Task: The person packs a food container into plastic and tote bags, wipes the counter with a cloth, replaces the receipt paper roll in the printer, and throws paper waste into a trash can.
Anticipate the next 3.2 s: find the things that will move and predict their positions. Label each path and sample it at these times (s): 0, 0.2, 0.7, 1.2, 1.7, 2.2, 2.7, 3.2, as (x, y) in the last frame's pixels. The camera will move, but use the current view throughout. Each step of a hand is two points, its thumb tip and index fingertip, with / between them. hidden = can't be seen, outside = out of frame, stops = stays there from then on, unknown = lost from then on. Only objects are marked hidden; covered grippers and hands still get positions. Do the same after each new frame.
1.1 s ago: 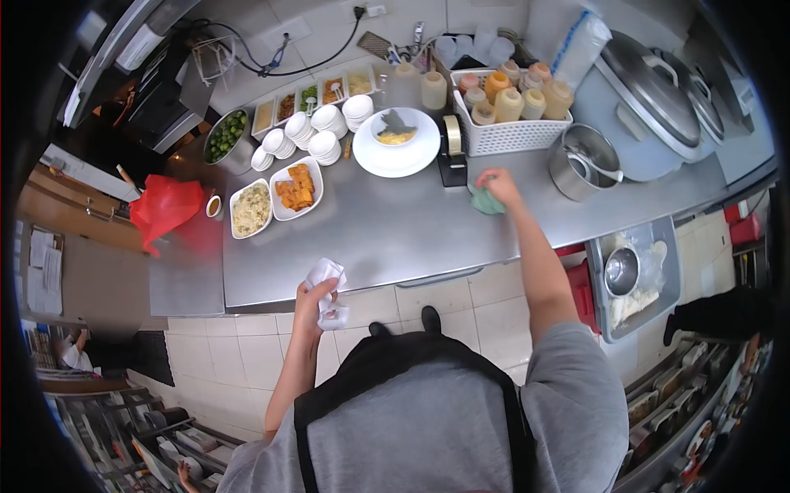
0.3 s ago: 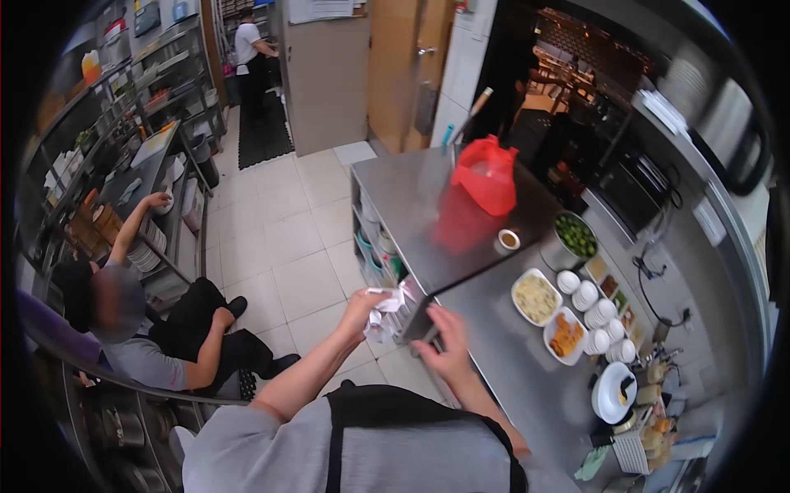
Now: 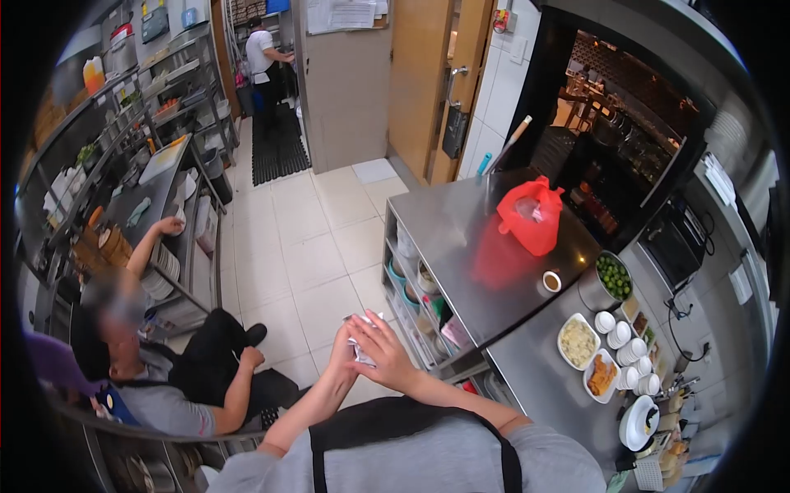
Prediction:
crumpled white receipt paper: (363, 345) (344, 282) (306, 170) (252, 134) (248, 95) (227, 104) (213, 110) (201, 129)
left hand: (352, 318)/(366, 317) (337, 271)/(346, 267) (302, 170)/(307, 169) (252, 126)/(257, 130) (240, 96)/(244, 98) (239, 89)/(233, 92) (205, 107)/(209, 109) (189, 121)/(189, 123)
right hand: (348, 362)/(350, 328) (336, 294)/(333, 276) (309, 173)/(310, 165) (251, 128)/(251, 124) (256, 84)/(254, 93) (228, 97)/(230, 99) (211, 110)/(210, 111) (202, 128)/(203, 130)

